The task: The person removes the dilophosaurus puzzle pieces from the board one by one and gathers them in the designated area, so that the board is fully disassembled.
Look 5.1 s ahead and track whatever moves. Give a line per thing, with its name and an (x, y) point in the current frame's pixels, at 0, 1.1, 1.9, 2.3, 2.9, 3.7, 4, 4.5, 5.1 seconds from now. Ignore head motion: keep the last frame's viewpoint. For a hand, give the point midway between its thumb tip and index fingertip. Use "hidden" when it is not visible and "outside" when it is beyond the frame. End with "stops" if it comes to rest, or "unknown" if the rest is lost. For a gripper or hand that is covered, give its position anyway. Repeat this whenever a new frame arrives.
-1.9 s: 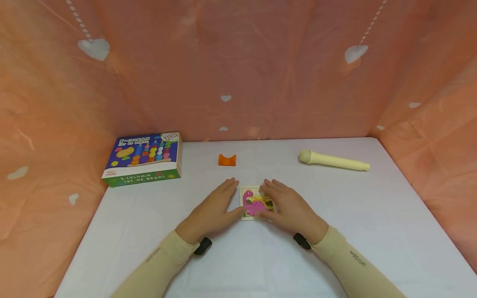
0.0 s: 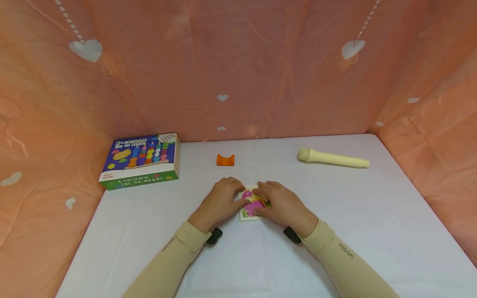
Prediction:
puzzle piece with pink dinosaur head: (247, 194) (247, 194) (247, 194) (248, 194) (248, 194) (245, 193) (216, 195) (176, 199) (175, 201)
left hand: (244, 196) (244, 196) (244, 196) (245, 195) (245, 192) (240, 186) (213, 189) (173, 195) (170, 195)

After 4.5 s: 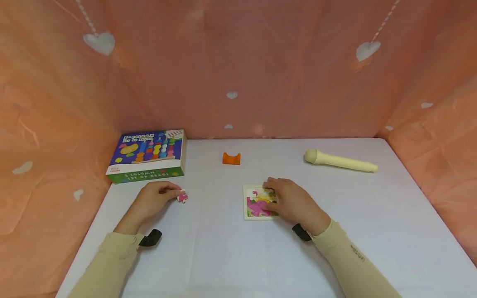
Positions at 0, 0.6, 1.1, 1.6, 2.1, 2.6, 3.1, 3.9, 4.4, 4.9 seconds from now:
pale cream puzzle piece: (259, 192) (259, 192) (259, 192) (259, 192) (259, 192) (259, 192) (261, 192) (260, 191) (250, 191) (198, 188)
left hand: (179, 192) (175, 192) (237, 191) (253, 194) (253, 196) (253, 196) (253, 195) (253, 193) (241, 190) (188, 193)

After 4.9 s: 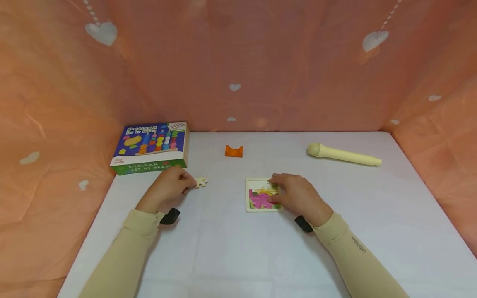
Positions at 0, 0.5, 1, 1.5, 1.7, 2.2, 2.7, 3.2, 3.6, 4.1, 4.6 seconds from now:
puzzle piece with dark green foliage corner: (271, 184) (271, 184) (271, 184) (271, 184) (271, 184) (271, 184) (271, 184) (275, 185) (275, 185) (272, 183) (221, 177)
left hand: (191, 185) (194, 180) (253, 184) (267, 188) (268, 189) (267, 189) (267, 188) (267, 188) (267, 187) (263, 186) (216, 181)

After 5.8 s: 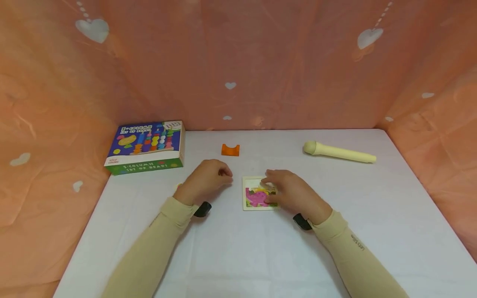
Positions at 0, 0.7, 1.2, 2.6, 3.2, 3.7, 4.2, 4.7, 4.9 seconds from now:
pink and green puzzle piece: (250, 194) (250, 194) (250, 194) (252, 192) (253, 191) (222, 195) (183, 206) stops
left hand: (229, 181) (247, 194) (248, 195) (248, 189) (248, 188) (216, 191) (178, 202) (181, 197) (200, 191)

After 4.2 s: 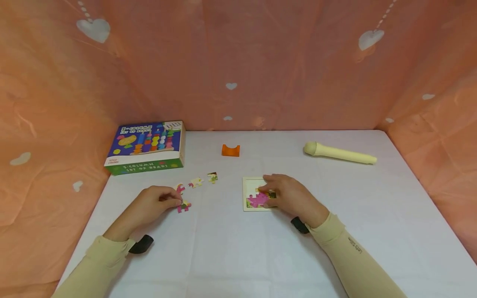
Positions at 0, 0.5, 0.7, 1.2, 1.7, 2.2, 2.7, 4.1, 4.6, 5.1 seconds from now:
pink and yellow puzzle piece: (261, 195) (261, 195) (261, 195) (261, 195) (261, 195) (261, 195) (263, 193) (223, 194) (199, 200) (200, 200)
left hand: (178, 203) (182, 198) (200, 192) (257, 190) (260, 193) (260, 193) (260, 190) (219, 184) (196, 191) (200, 187)

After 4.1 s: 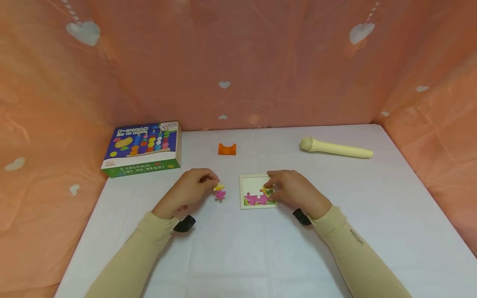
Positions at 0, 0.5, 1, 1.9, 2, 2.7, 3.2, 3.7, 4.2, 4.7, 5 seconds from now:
pink and yellow puzzle piece: (219, 193) (196, 199) stops
left hand: (215, 183) (193, 190) (196, 187) (263, 187) (262, 187) (264, 190) (264, 191) (263, 187) stops

